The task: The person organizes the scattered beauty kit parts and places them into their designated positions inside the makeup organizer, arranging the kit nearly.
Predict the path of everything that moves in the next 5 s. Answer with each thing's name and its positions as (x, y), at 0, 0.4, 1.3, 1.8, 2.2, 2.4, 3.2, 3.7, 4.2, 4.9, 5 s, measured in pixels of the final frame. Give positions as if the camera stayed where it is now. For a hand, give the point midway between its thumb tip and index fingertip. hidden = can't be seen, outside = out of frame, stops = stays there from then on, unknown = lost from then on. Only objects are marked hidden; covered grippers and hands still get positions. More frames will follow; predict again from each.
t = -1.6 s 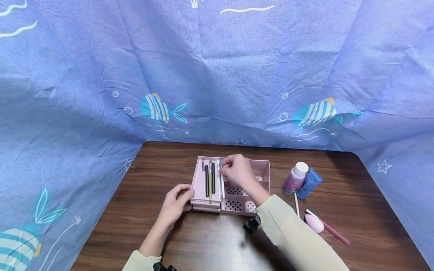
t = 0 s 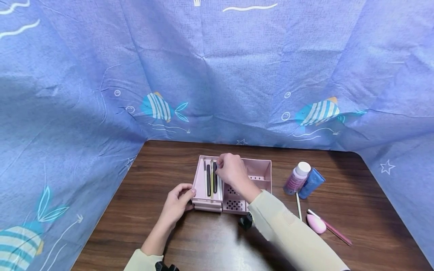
white makeup brush with light tip: (299, 210) (299, 210) (299, 210) (299, 210) (299, 210) (299, 210) (299, 210) (305, 217) (301, 216) (293, 220) (293, 221)
right hand: (219, 169) (217, 170) (230, 176) (245, 183) (257, 186) (265, 189) (289, 199) (293, 202) (292, 205) (291, 212) (291, 211)

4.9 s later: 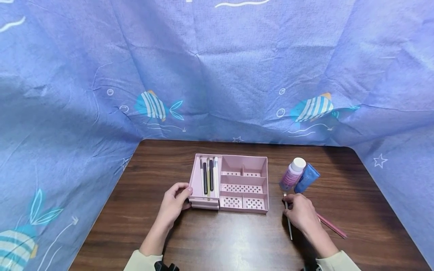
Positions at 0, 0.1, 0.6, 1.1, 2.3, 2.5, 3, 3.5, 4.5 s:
white makeup brush with light tip: (288, 216) (288, 216) (288, 215) (285, 210) (260, 189) (255, 184) (239, 176) (223, 171) (199, 172)
right hand: (287, 208) (287, 207) (286, 207) (285, 200) (259, 180) (253, 176) (237, 169) (223, 163) (199, 165)

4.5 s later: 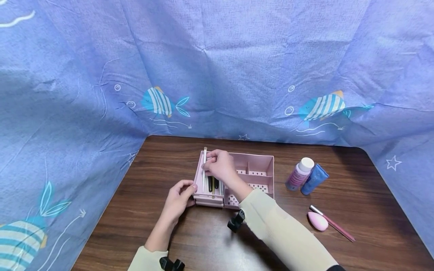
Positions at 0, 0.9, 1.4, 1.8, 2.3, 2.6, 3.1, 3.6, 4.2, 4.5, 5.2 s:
right hand: (203, 163) (205, 166) (205, 167) (210, 171) (219, 176) (226, 178) (249, 183) (273, 194) (300, 201) (312, 204) (323, 212)

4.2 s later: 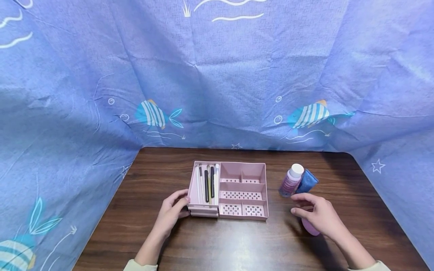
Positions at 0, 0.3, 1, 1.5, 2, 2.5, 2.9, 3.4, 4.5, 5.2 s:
pink-handled makeup brush: (324, 227) (324, 227) (324, 227) (328, 223) (328, 223) (326, 220) (320, 216) (308, 212) (277, 199) (254, 191)
right hand: (292, 206) (304, 208) (314, 216) (317, 216) (317, 215) (313, 211) (307, 208) (295, 202) (263, 193) (240, 188)

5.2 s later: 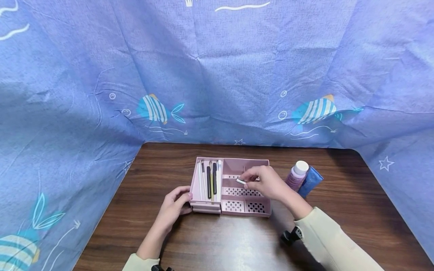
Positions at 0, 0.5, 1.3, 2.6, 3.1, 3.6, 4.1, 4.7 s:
pink-handled makeup brush: (258, 189) (251, 191) (248, 192) stops
right hand: (243, 185) (235, 187) (236, 193) (246, 192) (254, 196) (265, 200) (281, 207) (296, 213)

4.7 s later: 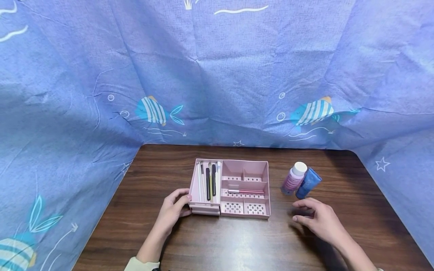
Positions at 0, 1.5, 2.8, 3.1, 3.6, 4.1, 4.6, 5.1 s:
pink makeup sponge: hidden (310, 224) (297, 211) (291, 207) (280, 204) (267, 201) (246, 201) (237, 204)
right hand: (295, 213) (303, 221) (291, 209) (286, 206) (275, 203) (261, 202) (240, 202) (231, 205)

